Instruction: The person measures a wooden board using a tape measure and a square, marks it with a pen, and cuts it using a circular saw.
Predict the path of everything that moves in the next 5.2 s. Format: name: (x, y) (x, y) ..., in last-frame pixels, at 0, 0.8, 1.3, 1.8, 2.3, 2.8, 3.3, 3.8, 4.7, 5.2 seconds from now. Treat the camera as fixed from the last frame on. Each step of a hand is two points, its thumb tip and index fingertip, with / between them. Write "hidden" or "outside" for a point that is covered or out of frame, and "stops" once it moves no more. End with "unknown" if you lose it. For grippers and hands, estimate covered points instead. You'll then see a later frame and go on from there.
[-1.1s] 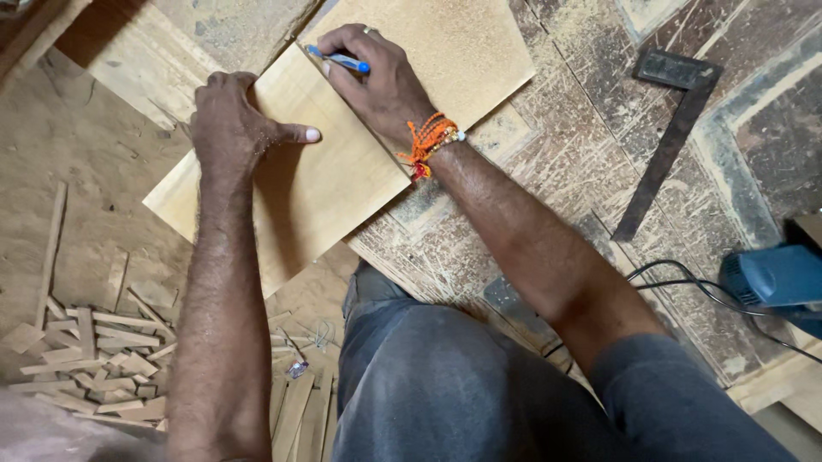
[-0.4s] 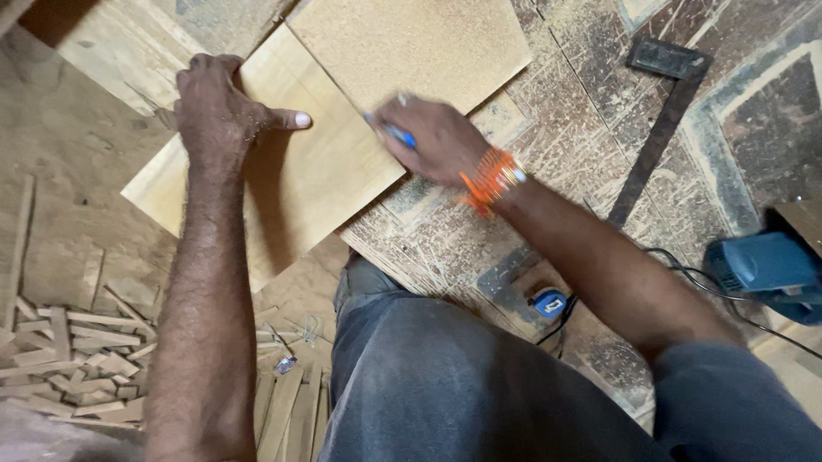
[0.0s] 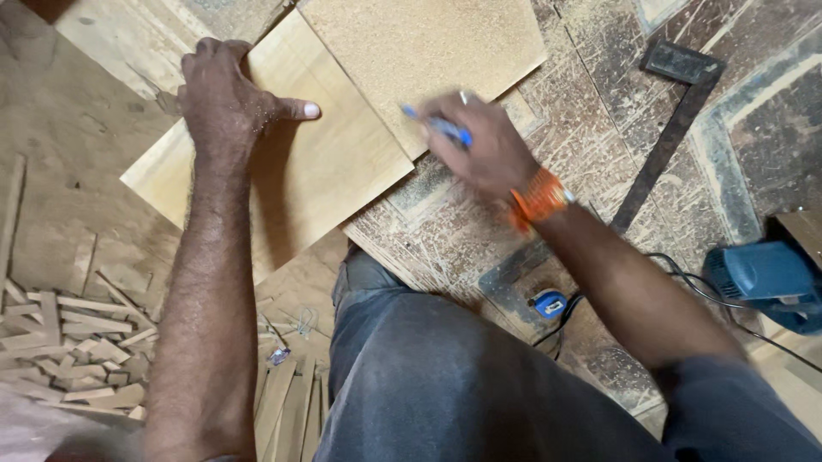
short wooden board: (280, 151) (275, 155) (282, 159) (366, 204) (454, 191) (820, 99) (821, 83) stops
long wooden board: (383, 67) (383, 67) (383, 67) (383, 67) (383, 67) (383, 67) (348, 86) (372, 84) (390, 143) (328, 164)
blue pen: (437, 124) (405, 131) (432, 176) (477, 236) (518, 223) (762, 193) (774, 156) (703, 143) stops
left hand: (316, 119)/(243, 54) (314, 120)/(245, 57) (187, 148)/(113, 149) (298, 214)/(246, 211) (364, 222)/(336, 214) (323, 227)/(301, 222) (224, 191)/(227, 189) (227, 198)/(248, 194) (282, 272)/(280, 251) (251, 276)/(242, 260)
right hand: (429, 132)/(426, 122) (391, 132)/(395, 124) (419, 167)/(416, 158) (481, 204)/(465, 202) (495, 201)/(490, 189) outside/(796, 155) (784, 134)/(761, 135) (514, 119)/(515, 123) (413, 206)/(437, 173) (362, 216)/(368, 215)

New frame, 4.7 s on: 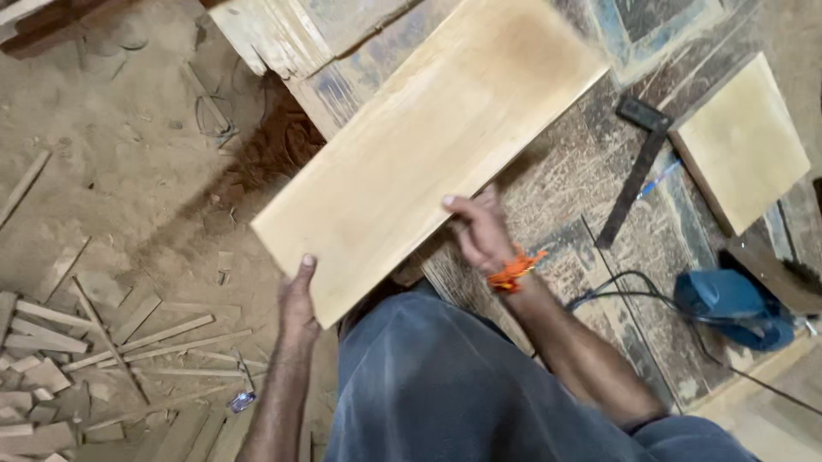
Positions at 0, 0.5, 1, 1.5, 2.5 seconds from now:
long wooden board: (424, 151) (368, 169) (404, 111) (396, 154) (380, 146)
left hand: (313, 257)/(307, 244) (272, 268)/(261, 257) (262, 236)/(235, 224) (229, 224)/(211, 216) (225, 202)/(224, 199)
right hand: (447, 195)/(466, 174) (390, 215)/(395, 216) (418, 114)/(414, 53) (336, 157)/(308, 146) (371, 174)/(361, 118)

